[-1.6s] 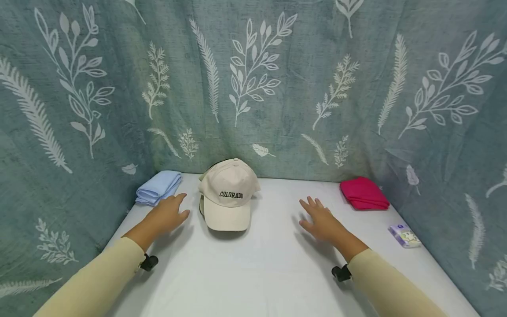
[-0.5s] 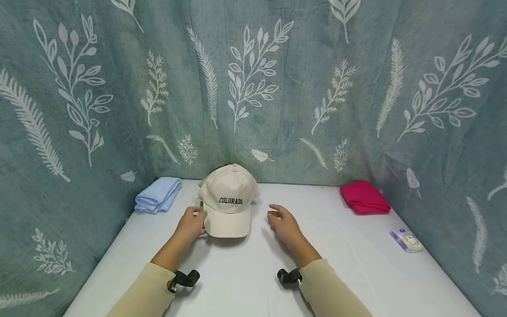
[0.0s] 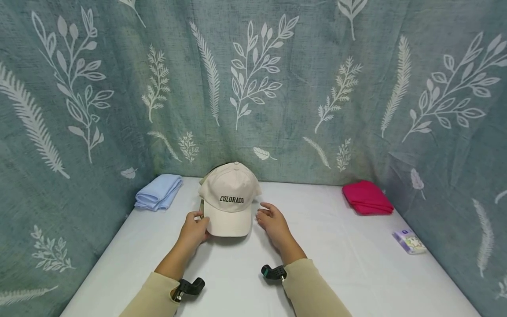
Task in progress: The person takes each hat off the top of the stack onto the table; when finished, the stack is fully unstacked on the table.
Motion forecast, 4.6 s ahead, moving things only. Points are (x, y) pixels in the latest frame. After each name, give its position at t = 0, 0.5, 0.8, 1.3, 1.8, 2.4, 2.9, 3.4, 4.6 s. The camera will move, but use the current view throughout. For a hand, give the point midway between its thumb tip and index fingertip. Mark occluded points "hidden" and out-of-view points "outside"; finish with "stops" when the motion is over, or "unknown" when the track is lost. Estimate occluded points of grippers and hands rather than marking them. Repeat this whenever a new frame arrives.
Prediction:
cream COLORADO baseball cap: (230, 200) (230, 199) (230, 200) (232, 202) (235, 204) (241, 204) (250, 206) (263, 206) (284, 207)
left hand: (213, 212) (214, 216) (216, 217) (218, 218) (222, 219) (227, 218) (234, 217) (246, 218) (270, 222)
right hand: (265, 205) (258, 200) (257, 200) (258, 201) (261, 203) (267, 203) (276, 204) (288, 206) (310, 207)

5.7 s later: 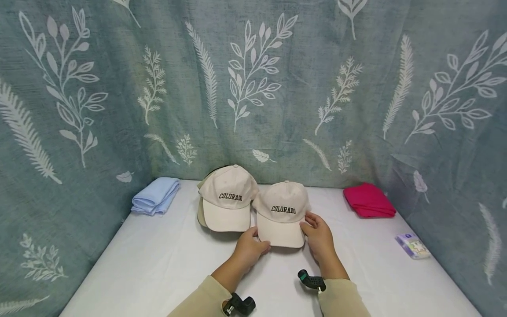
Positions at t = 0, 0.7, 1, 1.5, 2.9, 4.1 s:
left hand: (270, 232) (268, 233) (267, 233) (264, 237) (210, 217) (213, 215)
right hand: (308, 215) (306, 213) (306, 214) (313, 214) (272, 208) (253, 201)

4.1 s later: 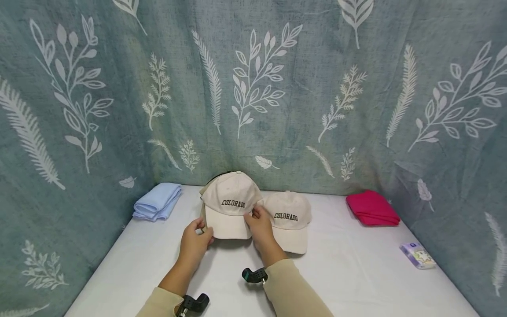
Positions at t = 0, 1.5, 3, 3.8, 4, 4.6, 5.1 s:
cream COLORADO baseball cap: (231, 205) (231, 209) (242, 209) (257, 212) (260, 213) (270, 214) (281, 217)
left hand: (216, 221) (217, 223) (227, 224) (242, 228) (245, 229) (254, 230) (264, 233)
right hand: (256, 207) (256, 210) (270, 207) (285, 210) (287, 211) (297, 213) (306, 216)

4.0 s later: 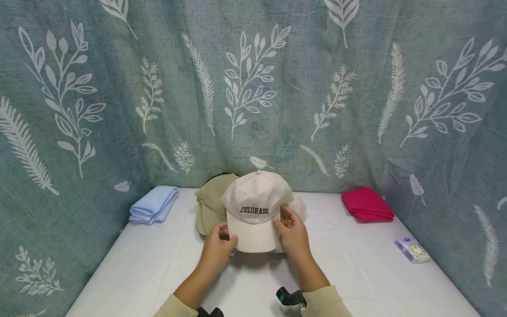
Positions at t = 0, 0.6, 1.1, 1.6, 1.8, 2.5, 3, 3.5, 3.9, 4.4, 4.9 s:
cream COLORADO baseball cap: (255, 212) (265, 213) (276, 215) (288, 217) (295, 218) (316, 220) (329, 222) stops
left hand: (240, 228) (249, 230) (259, 232) (271, 232) (277, 232) (296, 234) (308, 232) (316, 239) (315, 241) stops
right hand: (282, 210) (291, 211) (300, 214) (313, 217) (319, 218) (340, 221) (353, 224) (356, 227) stops

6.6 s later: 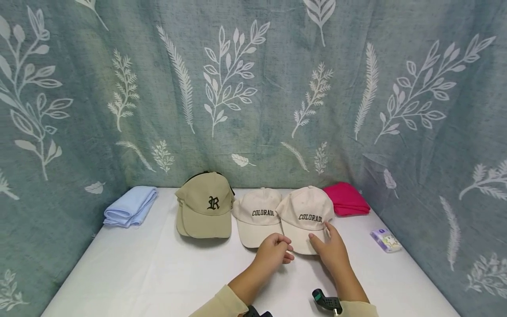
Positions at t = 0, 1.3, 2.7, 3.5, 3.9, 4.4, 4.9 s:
left hand: (293, 240) (248, 234) (195, 225) (188, 223) stops
right hand: (322, 226) (297, 222) (250, 212) (239, 206) (235, 206) (230, 207) (228, 210)

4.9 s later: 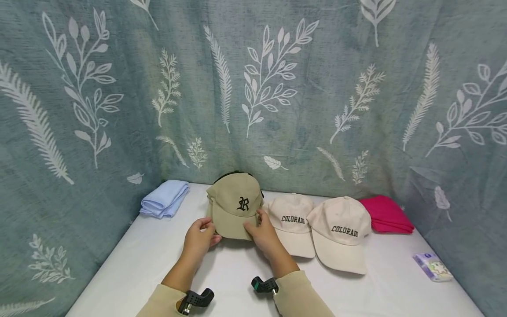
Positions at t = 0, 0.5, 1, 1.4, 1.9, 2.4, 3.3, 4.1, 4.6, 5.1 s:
olive baseball cap with black letter R: (236, 206) (234, 210) (234, 214) (234, 215) (234, 215) (234, 217) (249, 222) (272, 235) (281, 241) (293, 245)
left hand: (220, 219) (219, 221) (217, 224) (217, 224) (218, 224) (219, 223) (233, 226) (253, 241) (260, 245) (271, 251)
right hand: (257, 213) (258, 213) (259, 212) (263, 211) (262, 211) (263, 209) (280, 210) (301, 222) (312, 226) (323, 230)

